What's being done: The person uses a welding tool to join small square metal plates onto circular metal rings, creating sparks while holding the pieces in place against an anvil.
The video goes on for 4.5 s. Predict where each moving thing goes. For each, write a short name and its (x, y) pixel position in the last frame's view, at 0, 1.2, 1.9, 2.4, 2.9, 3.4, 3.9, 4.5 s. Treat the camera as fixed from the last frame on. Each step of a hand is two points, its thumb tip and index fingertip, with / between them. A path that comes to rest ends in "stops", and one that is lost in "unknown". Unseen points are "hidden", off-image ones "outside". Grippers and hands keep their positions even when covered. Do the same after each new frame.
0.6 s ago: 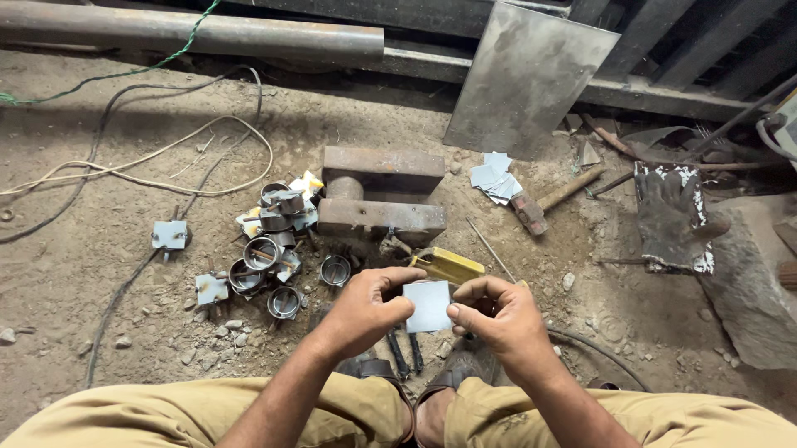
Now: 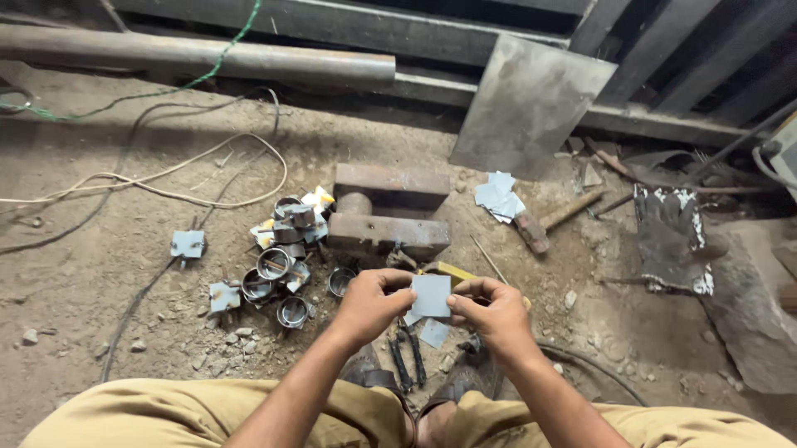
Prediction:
small square metal plate: (431, 296) (412, 225) (409, 229) stops
yellow and black welding electrode holder: hidden (491, 336) (503, 329) (576, 299) (567, 274) (539, 282) (530, 284) (525, 284)
left hand: (412, 293)/(417, 281) (395, 222)/(380, 211) (401, 249)/(401, 212) (404, 250)/(404, 212) (406, 246)/(399, 210) (402, 248)/(398, 211) stops
right hand: (451, 299)/(453, 292) (456, 232)/(460, 227) (509, 319)/(507, 330) (574, 303)/(568, 309) (562, 287)/(563, 276) (505, 297)/(526, 291) (493, 298)/(516, 289) (489, 300)/(510, 288)

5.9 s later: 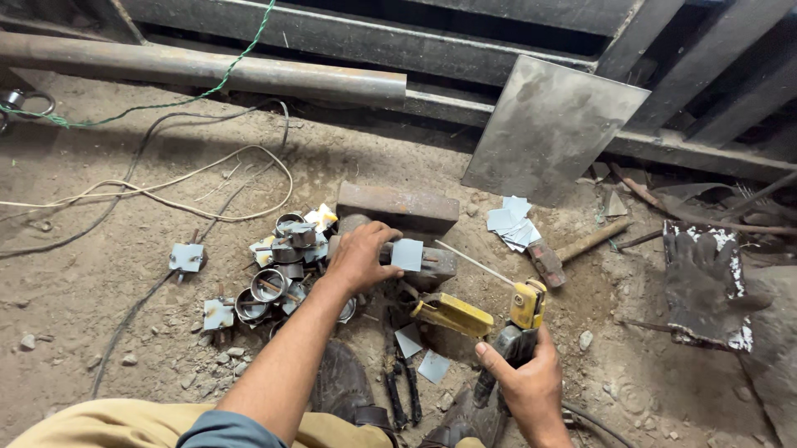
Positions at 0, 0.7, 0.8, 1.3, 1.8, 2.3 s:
yellow and black welding electrode holder: (518, 333) (503, 345) (501, 346) stops
left hand: (400, 274)/(400, 235) (409, 290)/(406, 257) (408, 293)/(406, 259) (396, 299)/(410, 256) (383, 294)/(409, 255) (382, 296)/(409, 256)
right hand: (481, 346)/(506, 328) (471, 355)/(494, 341) (469, 356)/(491, 341) stops

